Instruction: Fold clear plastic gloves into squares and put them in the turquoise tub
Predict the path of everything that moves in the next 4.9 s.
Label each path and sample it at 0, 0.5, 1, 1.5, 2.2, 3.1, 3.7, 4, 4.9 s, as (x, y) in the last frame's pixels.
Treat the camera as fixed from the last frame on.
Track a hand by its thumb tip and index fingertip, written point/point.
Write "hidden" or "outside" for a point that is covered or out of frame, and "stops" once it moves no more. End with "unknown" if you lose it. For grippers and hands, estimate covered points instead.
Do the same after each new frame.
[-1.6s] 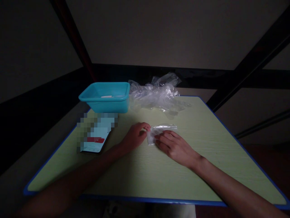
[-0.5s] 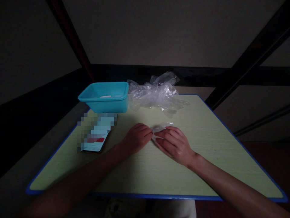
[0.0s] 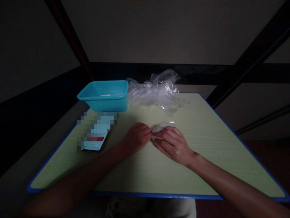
folded clear plastic glove: (160, 129) (160, 130) (159, 131) (159, 135) (160, 139) (160, 128) stops
left hand: (152, 133)/(149, 138) (151, 133)/(149, 137) (150, 135)/(147, 140) (156, 147)/(153, 150) (151, 145)/(155, 145) (151, 130)/(151, 133) (150, 133)/(146, 119) (150, 134)/(148, 120) (162, 120)/(162, 122)
right hand: (156, 141)/(156, 144) (158, 143)/(160, 145) (160, 140)/(162, 144) (164, 141)/(160, 139) (167, 145)/(162, 142) (169, 130)/(172, 137) (170, 131)/(166, 123) (170, 131)/(166, 122) (174, 132)/(164, 131)

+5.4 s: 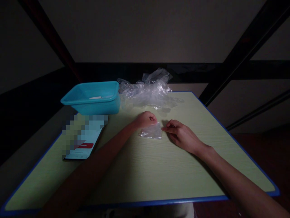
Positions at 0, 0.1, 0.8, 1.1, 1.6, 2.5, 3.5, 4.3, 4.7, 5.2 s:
left hand: (154, 123)/(156, 124) (155, 123)/(157, 125) (156, 125)/(159, 123) (154, 131)/(161, 126) (156, 149)/(159, 131) (156, 154)/(164, 138) (154, 157)/(161, 139) (144, 152)/(152, 135) unknown
right hand: (169, 131)/(160, 132) (169, 132)/(160, 132) (169, 132)/(160, 131) (168, 131)/(161, 132) (167, 134)/(157, 130) (168, 135)/(159, 138) (156, 154)/(153, 131) (161, 155)/(153, 135) (164, 156)/(153, 140) (161, 148)/(156, 134)

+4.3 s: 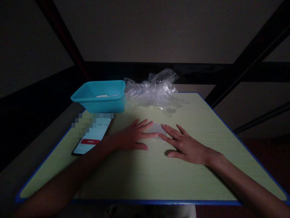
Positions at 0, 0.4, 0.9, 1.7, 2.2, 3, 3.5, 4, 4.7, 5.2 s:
right hand: (166, 156)/(157, 135) (168, 156)/(158, 140) (166, 149)/(161, 134) (163, 142)/(159, 140) (166, 139)/(160, 139) (162, 140)/(160, 136) (164, 136)/(161, 137) (165, 134)/(162, 135) (165, 136)/(162, 129) (164, 138)/(162, 119)

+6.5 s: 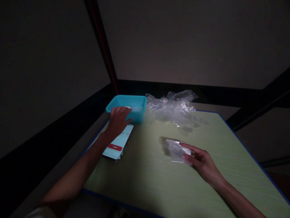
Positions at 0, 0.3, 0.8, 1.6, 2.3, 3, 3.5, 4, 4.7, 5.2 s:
folded clear plastic glove: (178, 151) (178, 152) (176, 148) (188, 132) (154, 116) (141, 125) (146, 121) (148, 119) (154, 130) (156, 107)
turquoise plastic tub: (128, 108) (127, 109) (133, 109) (146, 125) (150, 131) stops
left hand: (129, 117)/(132, 111) (130, 116)/(132, 113) (135, 117)/(137, 118) (147, 137)/(152, 143) (152, 144)/(158, 145) unknown
right hand: (183, 155)/(179, 145) (184, 155)/(181, 145) (183, 151)/(181, 143) (197, 140)/(193, 132) (162, 124)/(160, 119) (149, 130)/(147, 124) (153, 122)/(145, 106) (153, 118)/(147, 102) (170, 124)/(164, 124) (168, 114)/(169, 106)

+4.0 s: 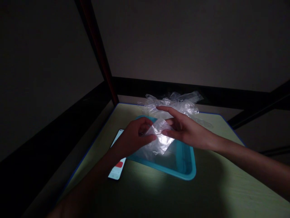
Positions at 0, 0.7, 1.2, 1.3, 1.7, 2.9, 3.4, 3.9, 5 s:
folded clear plastic glove: (159, 137) (162, 148) (164, 120) (164, 120) (166, 120) (144, 141) (142, 141) (144, 142) (127, 112)
left hand: (157, 136)/(154, 127) (157, 137)/(158, 143) (160, 122)/(156, 122) (161, 122)/(156, 122) (158, 124)/(154, 120) (119, 141)/(123, 140) (120, 141)/(124, 140) (121, 140)/(124, 138) (138, 154)/(142, 150)
right hand: (163, 132)/(154, 110) (184, 139)/(176, 138) (183, 129)/(183, 116) (179, 127)/(181, 119) (166, 123)/(169, 125) (144, 144)/(144, 151) (145, 145)/(148, 148) (153, 150)/(144, 148) (165, 147)/(155, 143)

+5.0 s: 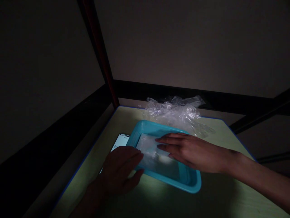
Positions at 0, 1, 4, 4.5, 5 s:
turquoise plastic tub: (162, 155) (131, 117) (128, 115) stops
left hand: (140, 164)/(144, 159) (121, 125)/(123, 125) unknown
right hand: (168, 155)/(157, 150) (218, 178)/(202, 165) unknown

